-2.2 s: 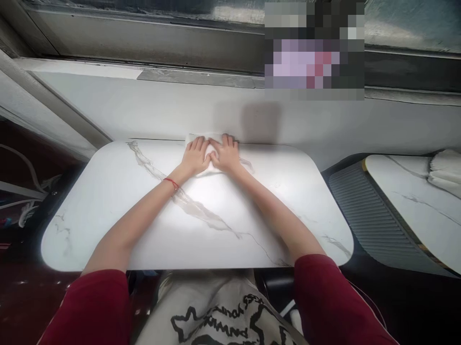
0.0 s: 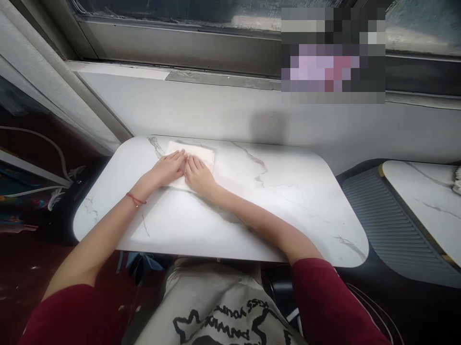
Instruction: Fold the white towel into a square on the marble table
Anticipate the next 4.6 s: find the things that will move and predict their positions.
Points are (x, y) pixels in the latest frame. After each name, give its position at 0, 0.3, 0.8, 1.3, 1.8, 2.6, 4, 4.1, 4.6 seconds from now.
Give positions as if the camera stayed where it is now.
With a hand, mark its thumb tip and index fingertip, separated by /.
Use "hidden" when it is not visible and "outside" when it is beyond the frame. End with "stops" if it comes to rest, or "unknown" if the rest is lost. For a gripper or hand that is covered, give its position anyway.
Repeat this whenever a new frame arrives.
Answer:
folded white towel: (188, 167) (188, 153) (187, 147) (187, 146) (186, 148) (190, 202) (162, 155) (162, 151) (164, 149)
left hand: (181, 169)/(186, 156) (183, 156)/(188, 145) (181, 150)/(186, 139) (180, 149)/(186, 139) (181, 149)/(185, 139) (181, 206)/(187, 188) (164, 156)/(165, 146) (163, 150)/(165, 143) (159, 149)/(165, 138)
right hand: (185, 172)/(185, 160) (187, 159)/(187, 148) (186, 152)/(184, 143) (186, 152)/(185, 142) (186, 151)/(185, 141) (186, 212)/(185, 194) (158, 166)/(159, 153) (159, 162)/(159, 149) (160, 155)/(160, 145)

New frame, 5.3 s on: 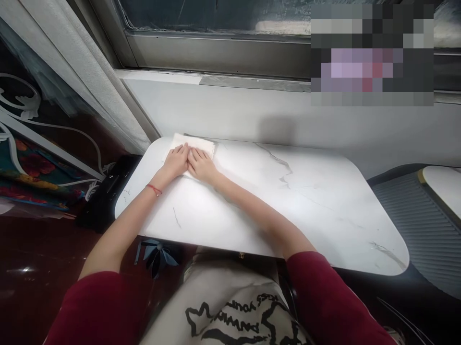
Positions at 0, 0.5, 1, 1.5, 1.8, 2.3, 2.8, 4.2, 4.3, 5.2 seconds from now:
folded white towel: (192, 156) (177, 202) (147, 206) (169, 163) (191, 147) (196, 146) (199, 155) (239, 167) (243, 158) (247, 148)
left hand: (186, 159)/(190, 147) (169, 201)/(175, 187) (139, 207)/(148, 192) (165, 165)/(169, 152) (186, 149)/(191, 140) (192, 147)/(196, 137) (196, 159)/(199, 147) (236, 167)/(238, 162) (240, 160)/(242, 153) (246, 151)/(246, 143)
right hand: (187, 163)/(187, 154) (175, 215)/(173, 200) (146, 222)/(144, 206) (167, 174)/(167, 163) (188, 156)/(186, 148) (193, 154)/(190, 144) (198, 165)/(196, 157) (240, 170)/(234, 164) (245, 160)/(239, 155) (252, 152)/(245, 143)

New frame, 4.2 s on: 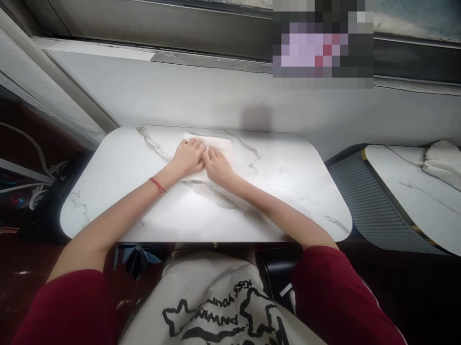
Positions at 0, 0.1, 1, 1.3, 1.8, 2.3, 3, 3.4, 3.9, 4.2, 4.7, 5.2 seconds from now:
folded white towel: (207, 157) (211, 148) (215, 138) (217, 151) (242, 207) (242, 210) (259, 161) (259, 142) (258, 141) (258, 144) (262, 173) (287, 205)
left hand: (203, 158)/(205, 152) (207, 150)/(209, 143) (214, 140)/(214, 132) (216, 153)/(217, 143) (240, 211)/(239, 194) (245, 214)/(246, 192) (263, 165)/(262, 150) (261, 146)/(260, 133) (261, 143)/(259, 132) (259, 147)/(257, 134) (263, 176)/(261, 159) (284, 211)/(284, 189)
right hand: (208, 160)/(202, 155) (213, 150)/(207, 145) (220, 141)/(213, 132) (221, 154)/(215, 145) (244, 204)/(239, 201) (248, 212)/(237, 196) (264, 161)/(256, 151) (263, 143)/(255, 135) (264, 140)/(255, 133) (264, 144)/(254, 136) (267, 172)/(258, 162) (294, 206)/(283, 192)

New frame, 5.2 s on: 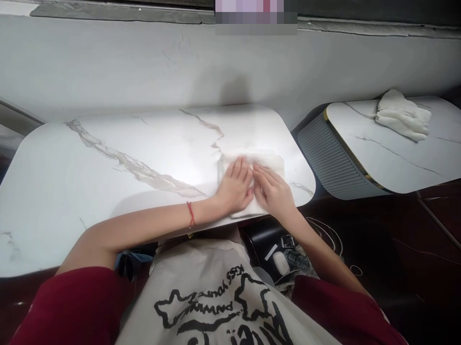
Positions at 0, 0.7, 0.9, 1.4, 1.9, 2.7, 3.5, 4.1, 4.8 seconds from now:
folded white towel: (252, 183) (256, 128) (255, 120) (255, 118) (255, 122) (267, 181) (234, 133) (230, 122) (231, 132)
left hand: (251, 189)/(249, 167) (259, 131)/(253, 115) (257, 122)/(251, 108) (256, 117)/(250, 104) (256, 124)/(250, 110) (268, 189)/(266, 164) (236, 139)/(231, 120) (234, 121)/(228, 107) (231, 138)/(227, 122)
right hand: (257, 183)/(246, 170) (259, 129)/(251, 118) (258, 120)/(250, 110) (257, 116)/(250, 108) (256, 122)/(250, 113) (271, 186)/(267, 165) (238, 136)/(231, 123) (235, 119)/(228, 110) (234, 136)/(227, 123)

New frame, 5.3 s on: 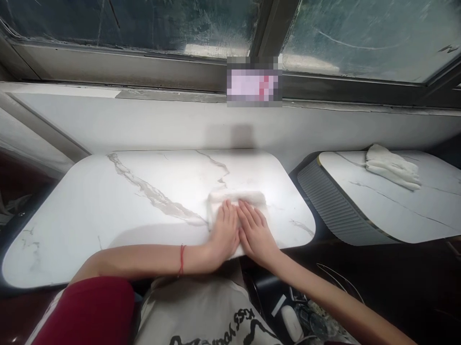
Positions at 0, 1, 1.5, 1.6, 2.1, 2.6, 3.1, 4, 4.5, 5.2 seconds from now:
folded white towel: (237, 220) (223, 176) (214, 161) (214, 160) (213, 161) (211, 177) (194, 228) (168, 185) (170, 166) (170, 161)
left hand: (236, 227)/(236, 206) (221, 181)/(220, 167) (213, 165)/(211, 154) (212, 164)/(211, 153) (212, 162)/(211, 152) (210, 180)/(208, 167) (188, 235)/(192, 213) (162, 189)/(166, 176) (163, 169)/(167, 158) (164, 164)/(167, 153)
right hand: (241, 226)/(236, 203) (224, 180)/(219, 166) (215, 163)/(212, 154) (215, 162)/(212, 154) (215, 162)/(212, 153) (213, 180)/(209, 168) (198, 240)/(190, 221) (170, 193)/(162, 185) (172, 173)/(164, 166) (172, 166)/(165, 160)

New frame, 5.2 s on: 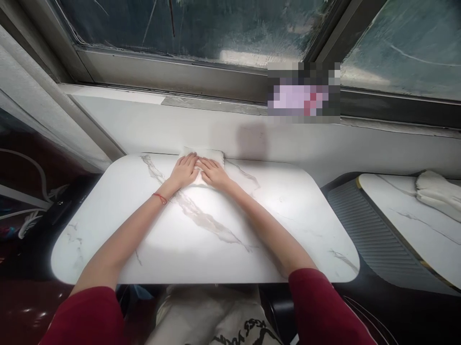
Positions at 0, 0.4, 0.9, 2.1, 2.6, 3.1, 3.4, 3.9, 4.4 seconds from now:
folded white towel: (201, 167) (201, 173) (196, 207) (128, 238) (148, 186) (168, 167) (170, 165) (172, 175) (191, 234)
left hand: (195, 168)/(198, 157) (196, 176)/(198, 165) (189, 209)/(192, 192) (114, 247)/(123, 222) (140, 185)/(143, 173) (163, 165)/(164, 157) (163, 163)/(165, 154) (167, 177)/(168, 165) (187, 243)/(189, 217)
right hand: (203, 172)/(196, 164) (202, 181)/(197, 173) (195, 216)/(189, 202) (120, 264)/(113, 245) (141, 200)/(139, 187) (164, 177)/(162, 167) (165, 175)/(162, 164) (171, 186)/(167, 175) (194, 250)/(187, 239)

